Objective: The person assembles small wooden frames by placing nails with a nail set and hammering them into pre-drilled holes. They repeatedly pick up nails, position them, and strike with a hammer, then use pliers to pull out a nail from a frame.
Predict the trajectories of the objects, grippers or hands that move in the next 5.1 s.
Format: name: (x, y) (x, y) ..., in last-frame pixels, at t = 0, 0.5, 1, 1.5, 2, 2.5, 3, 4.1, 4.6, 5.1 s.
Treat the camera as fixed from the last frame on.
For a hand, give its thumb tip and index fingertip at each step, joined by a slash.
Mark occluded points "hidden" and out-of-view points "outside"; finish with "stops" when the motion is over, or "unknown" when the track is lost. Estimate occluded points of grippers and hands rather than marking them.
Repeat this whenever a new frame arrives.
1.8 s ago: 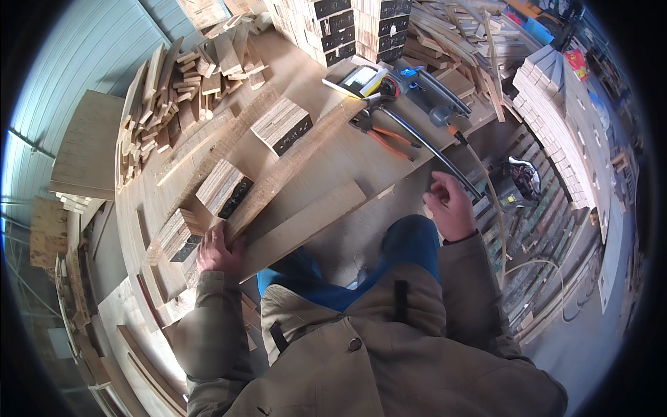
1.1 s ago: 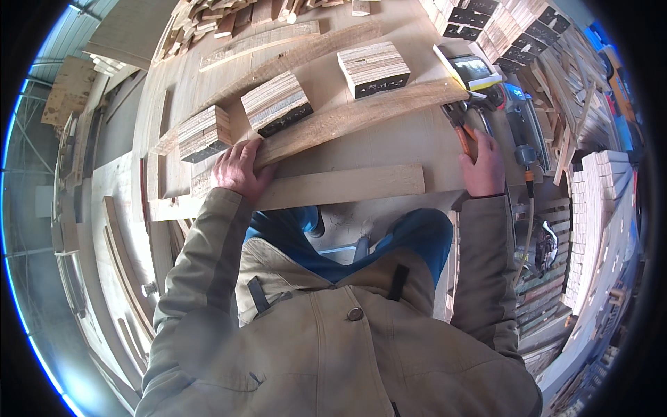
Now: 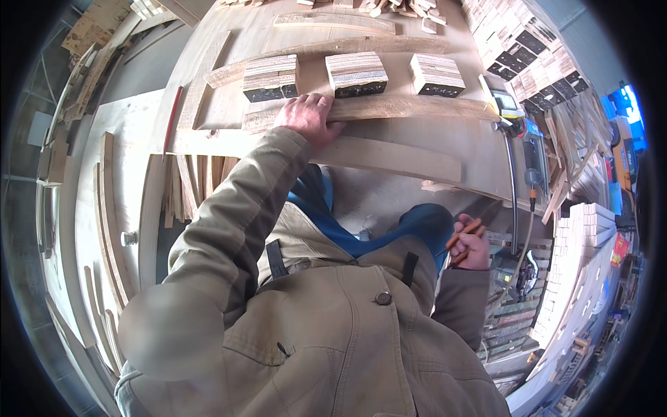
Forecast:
orange-handled pliers: (462, 236) (404, 229) (408, 224) (409, 224) (419, 221) (439, 214) (441, 211) (439, 203) stops
long rough wooden slat: (370, 107) (368, 109) (375, 123) (385, 124) (385, 119) (357, 140) (359, 149) stops
left hand: (339, 125)/(330, 98) (328, 127)/(327, 94) (290, 131)/(295, 119) (298, 134)/(310, 113) (297, 122)/(304, 108) (264, 143)/(273, 129) (269, 145)/(273, 133) stops
right hand: (463, 236)/(462, 217) (396, 262)/(388, 237) (399, 257)/(389, 233) (397, 257)/(387, 230) (403, 256)/(399, 222) (421, 251)/(422, 221) (428, 245)/(432, 216) (428, 220)/(430, 222) (425, 220)/(427, 222) unknown

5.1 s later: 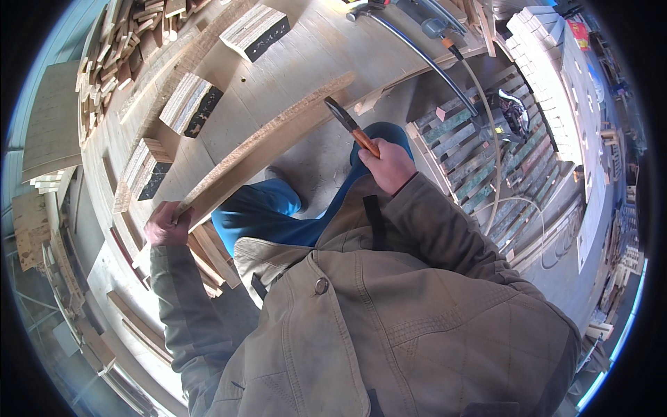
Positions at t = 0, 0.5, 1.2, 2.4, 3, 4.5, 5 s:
orange-handled pliers: (353, 132) (353, 131) (354, 132) (336, 140) (339, 138) (319, 128) (333, 123)

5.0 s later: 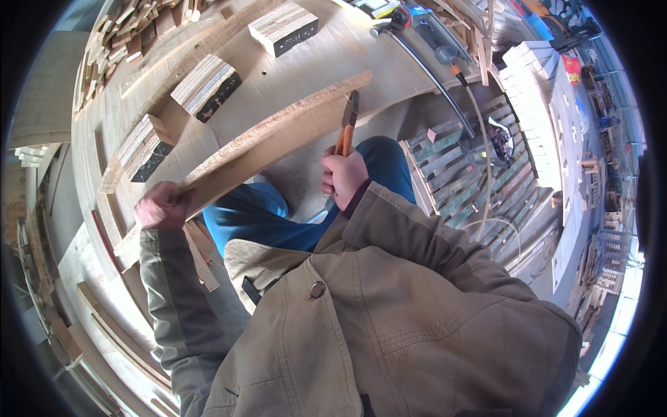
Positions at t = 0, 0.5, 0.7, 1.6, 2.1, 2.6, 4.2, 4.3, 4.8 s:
orange-handled pliers: (347, 128) (338, 155) (327, 172) (328, 168) (328, 173) (324, 172) (304, 171) stops
long rough wooden slat: (261, 138) (259, 137) (260, 135) (263, 127) (314, 111) (310, 116) (300, 119) stops
left hand: (191, 194)/(178, 194) (190, 193)/(175, 193) (191, 193)/(175, 192) (195, 191)/(180, 190) (241, 165)/(225, 166) (240, 165)/(228, 162) stops
right hand: (323, 160)/(330, 153) (339, 183)/(340, 174) (342, 190)/(341, 179) (344, 189)/(336, 168) (347, 196)/(338, 176) (340, 196)/(332, 178) (309, 195)/(313, 191) stops

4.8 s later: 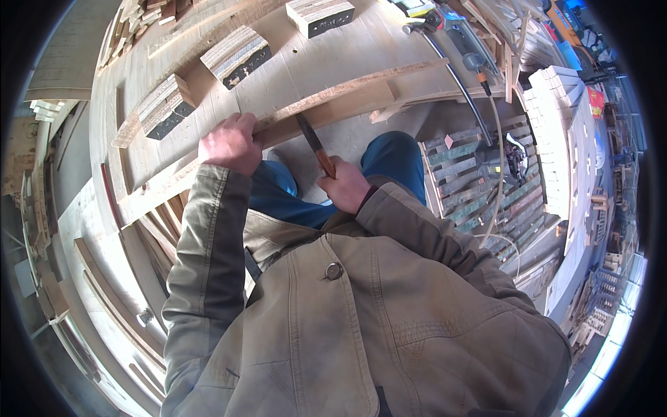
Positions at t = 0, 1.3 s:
orange-handled pliers: (319, 150) (342, 144)
left hand: (259, 139)/(250, 129) (221, 167)/(204, 164)
right hand: (319, 179)/(322, 171) (337, 175)/(341, 169)

